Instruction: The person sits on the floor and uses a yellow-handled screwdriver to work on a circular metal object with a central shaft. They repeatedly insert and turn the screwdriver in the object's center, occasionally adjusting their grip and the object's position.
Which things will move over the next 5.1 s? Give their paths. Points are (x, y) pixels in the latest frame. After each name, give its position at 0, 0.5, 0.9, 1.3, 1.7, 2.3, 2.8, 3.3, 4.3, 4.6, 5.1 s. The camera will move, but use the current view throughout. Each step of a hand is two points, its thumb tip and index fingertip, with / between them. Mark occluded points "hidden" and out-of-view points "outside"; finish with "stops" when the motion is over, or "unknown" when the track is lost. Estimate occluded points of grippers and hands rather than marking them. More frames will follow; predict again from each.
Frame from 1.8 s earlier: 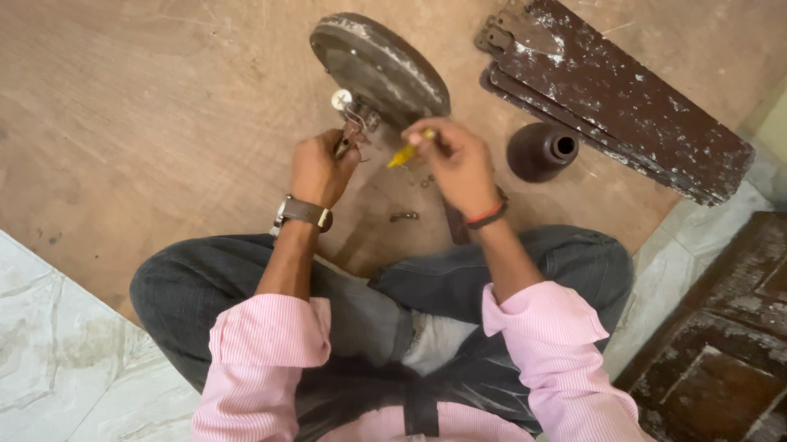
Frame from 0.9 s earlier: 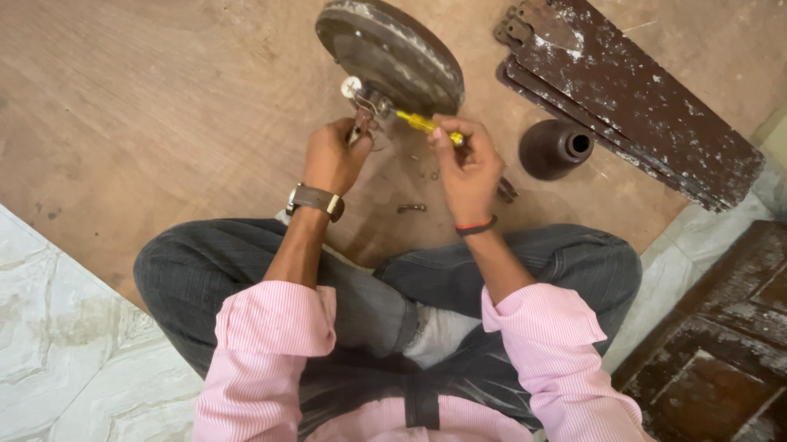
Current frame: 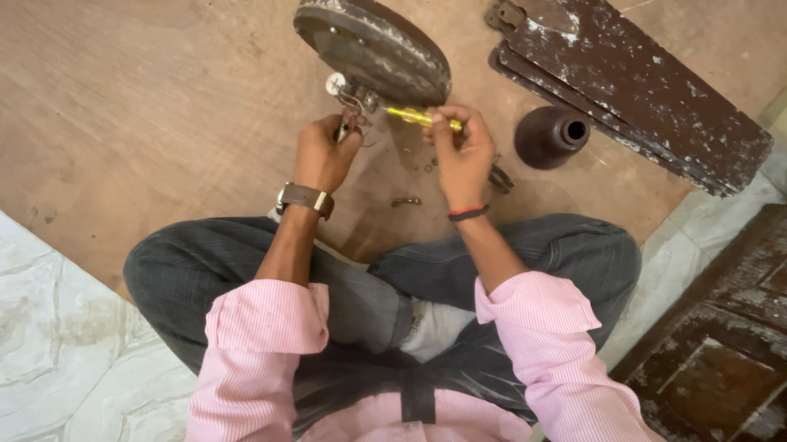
round metal ceiling fan motor with shaft: (371, 54) (371, 53) (372, 54) (373, 53) (392, 63) (388, 60) (387, 58) (383, 64) (410, 71) (390, 60) (414, 75)
yellow-handled screwdriver: (416, 117) (414, 115) (414, 115) (413, 111) (458, 177) (415, 160) (451, 141) hidden hidden hidden hidden
left hand: (356, 130)/(353, 130) (356, 130)/(351, 129) (356, 130)/(349, 135) (356, 132)/(349, 134) (387, 137)/(384, 133) (381, 132)/(380, 129) (374, 120)/(381, 145) (382, 131)/(377, 141) (384, 143)/(369, 139) (360, 121)/(343, 122) (376, 142)/(363, 129)
right hand: (440, 116)/(441, 111) (438, 115)/(441, 109) (440, 117)/(440, 111) (438, 116)/(441, 108) (485, 110)/(476, 94) (395, 148)/(386, 116) (430, 118)/(435, 99) (411, 89)/(438, 34) (423, 120)/(458, 61) (409, 118)/(449, 60) (417, 119)/(452, 53)

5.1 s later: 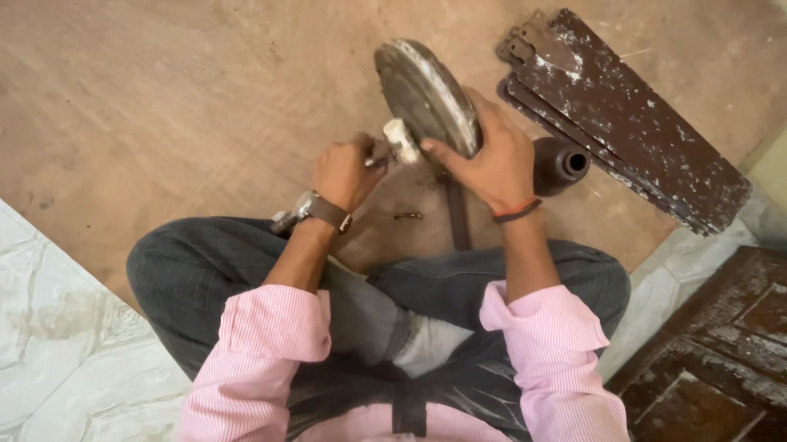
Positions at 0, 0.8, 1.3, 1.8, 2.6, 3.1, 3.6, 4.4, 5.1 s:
round metal ceiling fan motor with shaft: (427, 101) (418, 80) (411, 81) (417, 84) (395, 53) (367, 34) (361, 29) (358, 26) (332, 18)
yellow-handled screwdriver: hidden hidden hidden hidden (481, 190) hidden hidden hidden (422, 121)
left hand: (382, 159)/(369, 145) (372, 137)/(356, 127) (375, 144)/(362, 135) (379, 146)/(364, 129) (354, 97)/(343, 96) (342, 86)/(333, 86) (338, 84)/(327, 94) (337, 86)/(326, 93) (331, 86)/(326, 104)
right hand: (428, 144)/(467, 87) (434, 138)/(470, 83) (438, 144)/(465, 85) (439, 144)/(472, 87) (484, 110)/(490, 100) (397, 126)/(395, 116) (411, 152)/(406, 149) (430, 142)/(415, 127) (438, 134)/(436, 118)

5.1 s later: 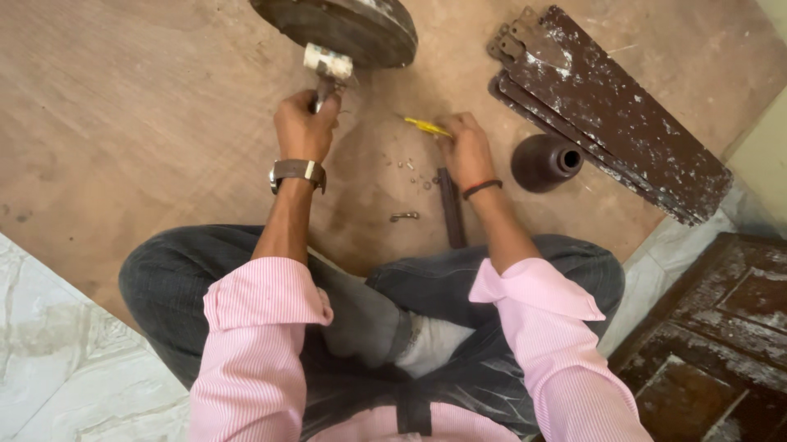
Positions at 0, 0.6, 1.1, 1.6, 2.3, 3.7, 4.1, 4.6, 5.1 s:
round metal ceiling fan motor with shaft: (336, 25) (347, 33) (335, 30) (325, 53) (382, 104) (370, 89) (369, 89) (377, 95) (373, 100)
yellow-handled screwdriver: (424, 126) (383, 146) (400, 166) (400, 160) (453, 107) (443, 99) (441, 102) (488, 107) (468, 105)
left hand: (334, 92)/(330, 111) (341, 95)/(327, 113) (341, 99)/(333, 114) (346, 124)/(350, 142) (367, 100)/(378, 105) (358, 117)/(284, 70) (355, 115)/(294, 70) (355, 134)/(316, 57) (391, 160)/(360, 69)
right hand: (440, 139)/(438, 123) (408, 149)/(396, 138) (424, 169)/(417, 157) (419, 161)/(419, 150) (455, 128)/(457, 117) (413, 126)/(441, 86) (422, 127)/(439, 93) (480, 115)/(484, 99) (470, 112)/(491, 78)

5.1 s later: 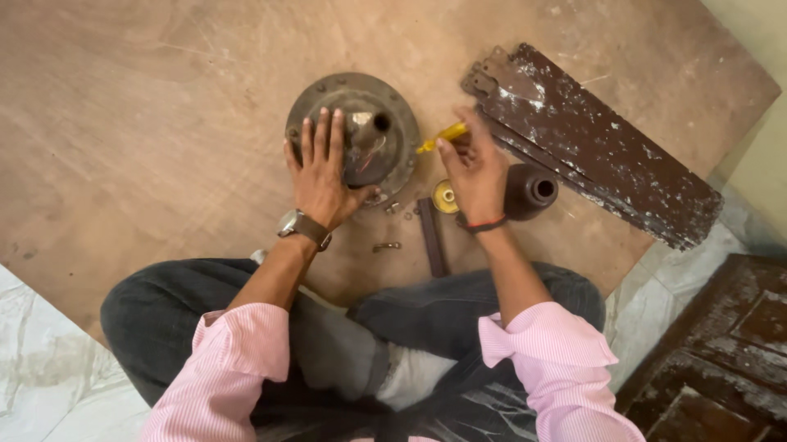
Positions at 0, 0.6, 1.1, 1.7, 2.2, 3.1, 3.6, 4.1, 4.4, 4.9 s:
yellow-handled screwdriver: (441, 138) (440, 141) (442, 142) (435, 146) (435, 145) (433, 139) (414, 168) (392, 189) (435, 159) (449, 131)
right hand: (443, 144)/(461, 111) (439, 144)/(451, 119) (437, 143)/(455, 127) (437, 143)/(443, 120) (440, 138)/(448, 108) (440, 140)/(447, 118) (434, 157)/(435, 133) (399, 179)/(404, 157) (450, 155)/(428, 147) (444, 151)/(472, 99)

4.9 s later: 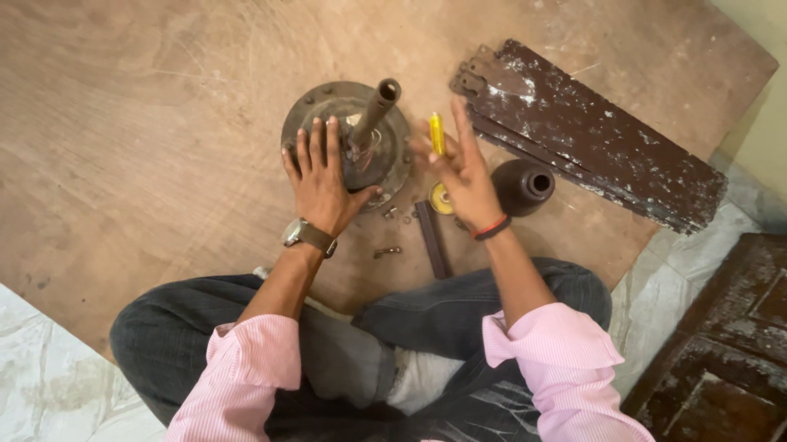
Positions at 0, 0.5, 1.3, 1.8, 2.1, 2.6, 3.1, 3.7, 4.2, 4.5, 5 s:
yellow-handled screwdriver: (437, 135) (428, 145) (432, 147) (425, 151) (426, 151) (424, 153) (426, 147) (424, 149) (425, 146) stops
right hand: (433, 155)/(458, 102) (430, 150)/(438, 132) (434, 151)/(440, 131) (424, 153)/(426, 126) (427, 151)/(430, 125) (425, 154)/(429, 127) (431, 149)/(437, 121) (440, 141)/(439, 128) (443, 139)/(440, 132) (446, 137)/(441, 130) (451, 135)/(437, 133)

